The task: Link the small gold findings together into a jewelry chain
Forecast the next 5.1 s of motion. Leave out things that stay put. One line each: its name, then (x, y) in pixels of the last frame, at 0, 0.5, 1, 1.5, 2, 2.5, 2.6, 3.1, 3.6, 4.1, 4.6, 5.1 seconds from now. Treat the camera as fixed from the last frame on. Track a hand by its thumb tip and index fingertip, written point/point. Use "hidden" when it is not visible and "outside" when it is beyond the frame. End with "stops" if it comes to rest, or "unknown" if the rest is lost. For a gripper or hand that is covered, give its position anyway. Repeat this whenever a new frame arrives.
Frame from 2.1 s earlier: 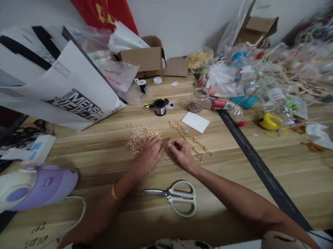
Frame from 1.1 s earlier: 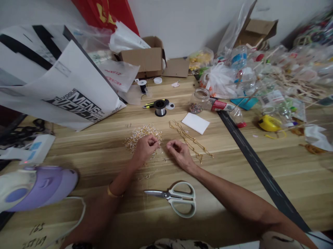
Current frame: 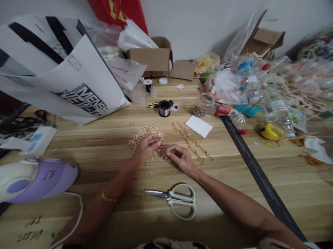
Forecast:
small gold finding: (163, 145) (164, 154) (164, 155) (164, 155) (164, 155) (164, 156) (163, 156) (161, 155) (159, 154) (158, 152) (158, 153) (159, 154)
left hand: (163, 143)/(161, 139) (167, 162)/(166, 159) (168, 161)/(166, 162) (165, 161)/(166, 160) (168, 162)/(165, 162) (165, 160)/(165, 161) (163, 158)/(163, 160) (160, 154)/(159, 156) (158, 152)/(159, 155) (157, 152)/(160, 153) (159, 154)/(161, 156) (159, 153)/(162, 155)
right hand: (167, 154)/(167, 155) (167, 155)/(166, 156) (167, 155)/(166, 156) (167, 154)/(166, 156) (167, 156)/(165, 157) (167, 154)/(166, 155) (167, 154)/(166, 155) (165, 155)/(165, 156) (164, 157)/(164, 157) (163, 165)/(160, 164) (161, 170)/(158, 171) (161, 169)/(158, 170)

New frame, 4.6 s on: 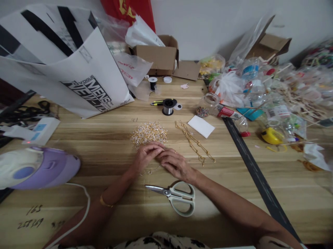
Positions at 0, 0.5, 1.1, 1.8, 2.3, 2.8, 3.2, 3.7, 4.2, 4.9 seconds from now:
short gold chain segment: (149, 171) (149, 171) hidden hidden hidden (154, 166) stops
small gold finding: (162, 149) (162, 150) (165, 155) (165, 156) (165, 155) (163, 158) hidden hidden hidden hidden
left hand: (162, 150)/(164, 153) (162, 149)/(165, 152) (159, 165)/(160, 169) (161, 164)/(159, 168) (158, 162)/(159, 165) (159, 159)/(158, 159) stops
right hand: (164, 166)/(160, 167) (164, 165)/(161, 166) (167, 157)/(165, 158) (166, 157)/(166, 159) (166, 156)/(166, 158) (165, 159)/(165, 161) (164, 161)/(164, 163) stops

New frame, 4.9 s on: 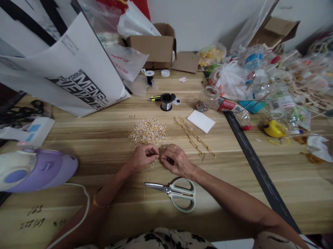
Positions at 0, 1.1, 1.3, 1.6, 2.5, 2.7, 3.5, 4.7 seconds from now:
short gold chain segment: (152, 164) (152, 164) (152, 164) (152, 165) (153, 164) (153, 163) (154, 161) (159, 159)
left hand: (159, 156)/(158, 157) (160, 156)/(159, 157) (159, 157)/(159, 156) (160, 157)/(159, 156) (160, 156)/(158, 157) (159, 156)/(157, 156) (161, 153)/(159, 149) (165, 159)/(162, 158)

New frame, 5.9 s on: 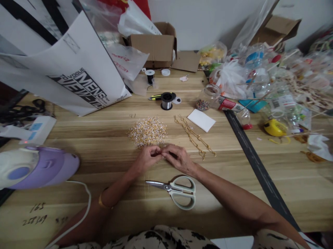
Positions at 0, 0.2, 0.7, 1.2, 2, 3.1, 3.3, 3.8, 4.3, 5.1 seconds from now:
short gold chain segment: (160, 157) (160, 158) (156, 160) (154, 162) hidden (155, 160) stops

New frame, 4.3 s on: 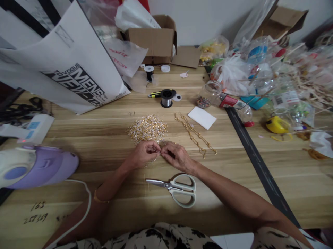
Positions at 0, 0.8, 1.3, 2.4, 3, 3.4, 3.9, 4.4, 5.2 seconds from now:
right hand: (163, 154)/(163, 156) (163, 154)/(162, 155) (164, 154)/(164, 156) (163, 159)/(164, 161) (163, 159)/(164, 161) (163, 158)/(164, 160) (163, 158)/(163, 160) (163, 156)/(163, 157) (163, 155)/(160, 147)

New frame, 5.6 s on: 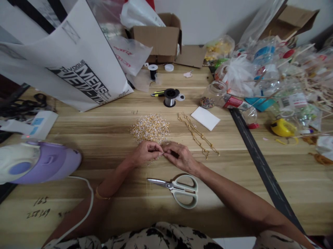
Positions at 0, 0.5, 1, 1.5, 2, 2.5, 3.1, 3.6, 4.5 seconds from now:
right hand: (165, 155)/(163, 154) (166, 153)/(164, 154) (165, 153)/(163, 155) (167, 151)/(165, 152) (167, 151)/(166, 152) (168, 151)/(165, 152) (171, 151)/(166, 148) (169, 155)/(164, 150) (168, 150)/(165, 150)

